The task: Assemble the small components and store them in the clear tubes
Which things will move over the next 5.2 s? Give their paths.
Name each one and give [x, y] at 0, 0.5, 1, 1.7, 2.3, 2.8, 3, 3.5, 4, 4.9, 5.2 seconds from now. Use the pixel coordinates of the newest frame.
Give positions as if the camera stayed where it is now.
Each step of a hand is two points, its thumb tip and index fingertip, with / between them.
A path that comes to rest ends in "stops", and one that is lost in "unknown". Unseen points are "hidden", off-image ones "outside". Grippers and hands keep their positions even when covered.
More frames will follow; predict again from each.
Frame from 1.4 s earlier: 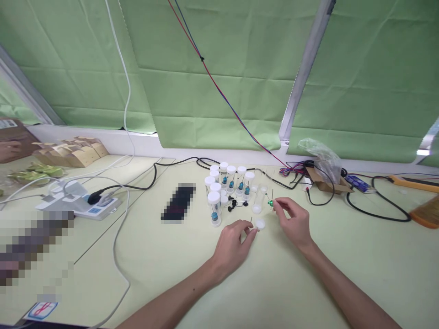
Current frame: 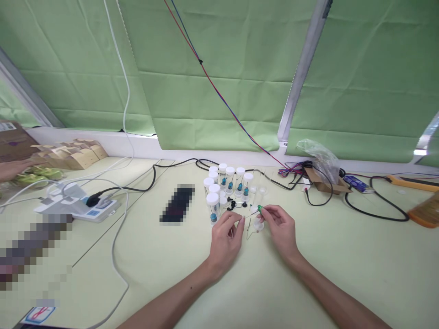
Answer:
small green bulb-shaped component: [260, 208] [255, 212] [254, 214] [253, 217] [251, 221] [250, 223] [251, 222] [250, 224] [253, 225] [247, 225] [247, 225]
thin dark pin: [253, 213] [243, 214] [246, 215] [245, 217] [243, 218] [242, 219] [243, 219] [245, 219] [249, 216] [245, 214] [244, 215]
left hand: [243, 221]/[246, 224] [237, 220]/[241, 225] [240, 223]/[243, 224] [237, 218]/[240, 222] [232, 212]/[235, 217] [233, 211]/[235, 218] [234, 212]/[236, 217] [245, 219]/[249, 224] [251, 223]/[259, 223] [248, 222]/[251, 222] [248, 222]/[250, 225]
right hand: [263, 211]/[263, 211] [260, 212]/[258, 213] [259, 213]/[257, 214] [259, 215]/[256, 216] [256, 218]/[254, 223] [254, 219]/[253, 224] [255, 218]/[253, 223] [253, 220]/[252, 225] [252, 222]/[247, 222] [250, 219]/[247, 227] [251, 219]/[250, 224]

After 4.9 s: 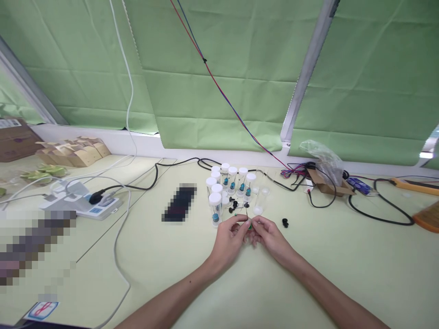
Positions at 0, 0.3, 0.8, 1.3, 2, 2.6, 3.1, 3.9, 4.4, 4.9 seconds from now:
small green bulb-shaped component: [250, 226] [249, 226] [244, 225] [243, 223] [242, 220] [249, 223] [249, 225] [249, 223] stops
right hand: [253, 220]/[249, 228] [253, 219]/[252, 225] [254, 215]/[245, 211] [251, 227]/[249, 231] [253, 219]/[252, 225] [254, 218]/[253, 225] [255, 220]/[252, 225] [256, 220]/[249, 224] [256, 221]/[246, 221] [255, 223]/[246, 220]

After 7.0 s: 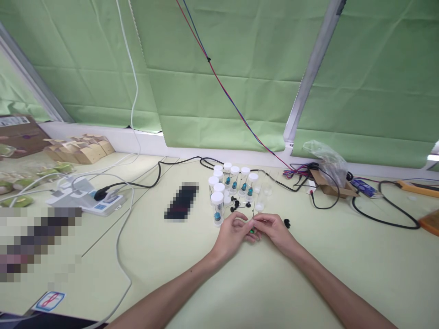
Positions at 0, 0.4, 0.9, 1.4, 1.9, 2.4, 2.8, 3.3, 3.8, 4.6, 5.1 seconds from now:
left hand: [254, 221]/[248, 221] [248, 218]/[243, 218] [248, 218]/[244, 219] [247, 213]/[244, 227] [250, 217]/[247, 222] [249, 216]/[248, 226] [248, 216]/[245, 228] [248, 217]/[247, 229] [250, 217]/[247, 229] [245, 214]/[243, 233] [249, 218]/[251, 228]
right hand: [253, 221]/[251, 227] [257, 216]/[255, 219] [258, 216]/[256, 222] [256, 218]/[253, 224] [256, 219]/[252, 222] [253, 224]/[249, 221] [248, 227]/[248, 225] stops

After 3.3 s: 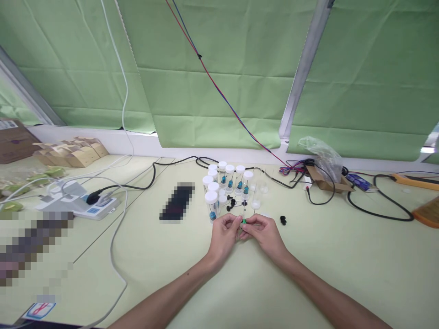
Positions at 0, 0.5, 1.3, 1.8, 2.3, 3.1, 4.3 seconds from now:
right hand: [242, 226]/[246, 227] [241, 227]/[247, 228] [243, 225]/[241, 225] [243, 225]/[241, 224] [243, 225]/[240, 224] [245, 223]/[241, 215] [258, 218]/[250, 217]

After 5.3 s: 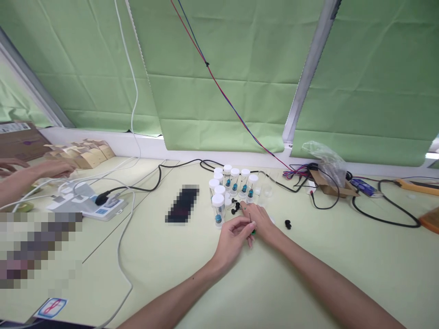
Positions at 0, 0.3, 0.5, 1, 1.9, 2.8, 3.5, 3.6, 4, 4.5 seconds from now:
right hand: [245, 217]/[243, 212] [248, 217]/[244, 211] [250, 219]/[246, 214] [254, 225]/[249, 222] [255, 210]/[253, 216] [266, 223]/[266, 221] [270, 220]/[270, 219] [270, 220]/[269, 219] [268, 222]/[267, 221] [268, 223]/[266, 222]

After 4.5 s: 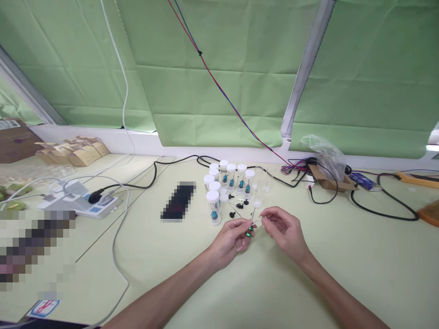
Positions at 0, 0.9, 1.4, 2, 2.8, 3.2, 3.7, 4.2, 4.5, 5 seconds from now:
small green bulb-shaped component: [249, 233] [250, 237] [250, 237] [250, 237] [247, 230] [246, 230] [245, 227] [247, 221] [245, 215] [244, 216]
left hand: [252, 221]/[253, 228] [255, 226]/[256, 235] [256, 227]/[256, 236] [255, 226]/[255, 236] [249, 217]/[250, 231] [248, 217]/[250, 230] [247, 215]/[249, 228] [249, 218]/[252, 215] stops
right hand: [264, 220]/[262, 218] [266, 223]/[262, 225] [266, 225]/[259, 229] [265, 222]/[259, 225] [264, 227]/[254, 228] [262, 232]/[249, 229] [260, 230]/[248, 225] [264, 222]/[255, 221] [264, 220]/[258, 221] [263, 219]/[261, 224]

